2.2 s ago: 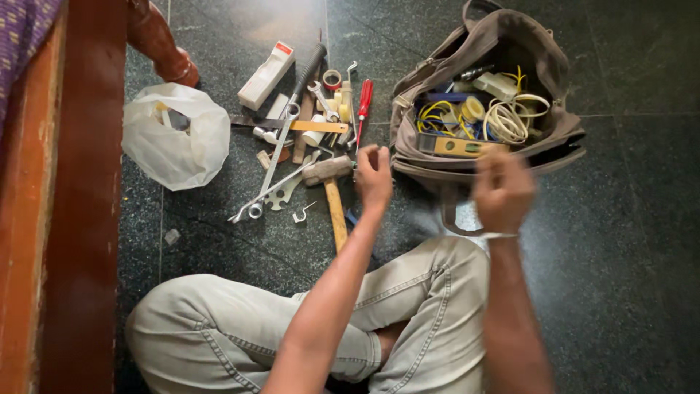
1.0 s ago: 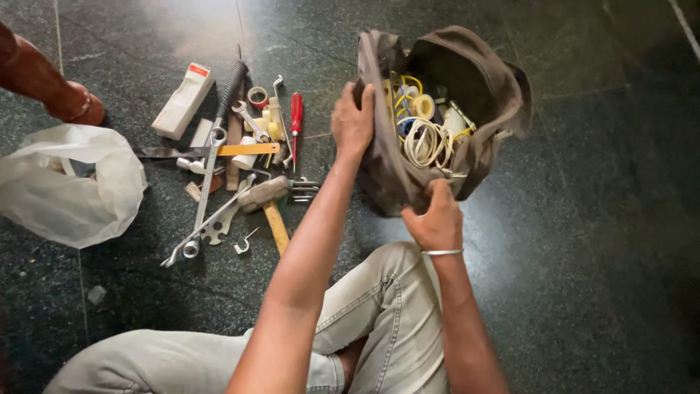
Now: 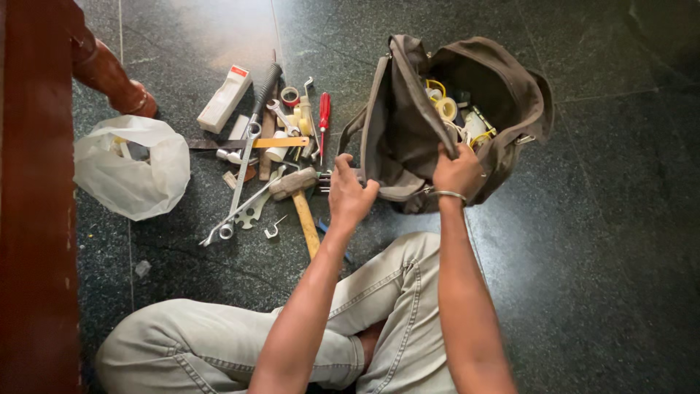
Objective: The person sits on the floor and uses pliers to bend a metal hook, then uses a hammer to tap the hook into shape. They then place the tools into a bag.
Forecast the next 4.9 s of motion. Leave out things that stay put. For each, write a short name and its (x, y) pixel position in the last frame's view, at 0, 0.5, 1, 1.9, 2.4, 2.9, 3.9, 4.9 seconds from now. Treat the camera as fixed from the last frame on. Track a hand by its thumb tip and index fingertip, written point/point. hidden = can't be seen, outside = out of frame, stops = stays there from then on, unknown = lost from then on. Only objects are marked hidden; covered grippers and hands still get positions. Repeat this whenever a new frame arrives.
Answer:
gray-brown canvas tool bag: (454, 120) (457, 116) (455, 112) (457, 127) (457, 117) (459, 108) (438, 128) (449, 125)
left hand: (371, 181)/(348, 158) (408, 167)/(405, 163) (390, 169)/(391, 161) (408, 201)/(391, 198) (344, 269)/(337, 250) (326, 268)/(316, 259) (276, 234)/(271, 227) (318, 205)/(309, 192)
right hand: (440, 143)/(449, 149) (441, 143)/(450, 146) (389, 142)/(389, 127) (406, 139)/(410, 140) (394, 159)/(399, 159) (393, 147)/(398, 149) (332, 217)/(336, 207) (365, 192)/(382, 183)

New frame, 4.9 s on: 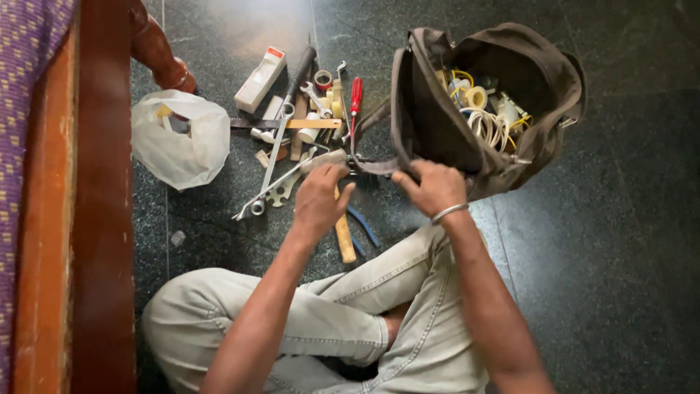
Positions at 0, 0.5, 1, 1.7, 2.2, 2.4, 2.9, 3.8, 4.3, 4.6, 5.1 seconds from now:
white hook-shaped clip with nail: hidden hidden hidden hidden hidden (418, 141) (417, 127) (298, 199) (299, 201) (309, 206) (309, 206)
left hand: (352, 184)/(345, 171) (410, 128)/(410, 127) (408, 157)/(406, 141) (421, 155)/(416, 151) (414, 165)/(410, 166) (409, 154)/(410, 155) (414, 136)/(413, 130) (294, 206)/(291, 202) (296, 206)/(291, 199) (297, 204)/(288, 187) (302, 201)/(293, 186)
right hand: (397, 174)/(413, 168) (414, 125)/(408, 110) (436, 140)/(437, 100) (427, 138)/(422, 128) (419, 154)/(416, 142) (419, 140)/(419, 136) (419, 127)/(424, 128) (425, 114)/(428, 125) (419, 117)/(428, 125) (421, 120)/(429, 128) (433, 117)/(428, 125)

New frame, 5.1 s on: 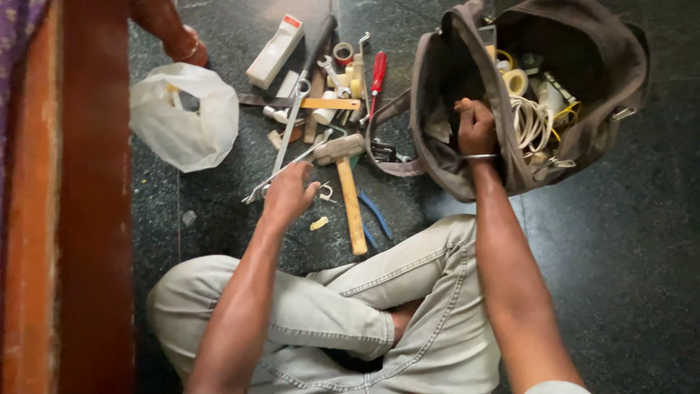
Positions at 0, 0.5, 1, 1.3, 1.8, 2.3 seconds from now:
left hand: (319, 185)/(310, 168) (451, 120)/(455, 114) (439, 126)/(435, 98) (442, 118)/(432, 95) (439, 139)/(431, 126) (444, 153)/(431, 131)
right hand: (465, 101)/(459, 108) (450, 118)/(456, 98) (461, 104)/(466, 83) (464, 109)/(464, 88) (468, 107)/(464, 89) (471, 108)/(465, 94)

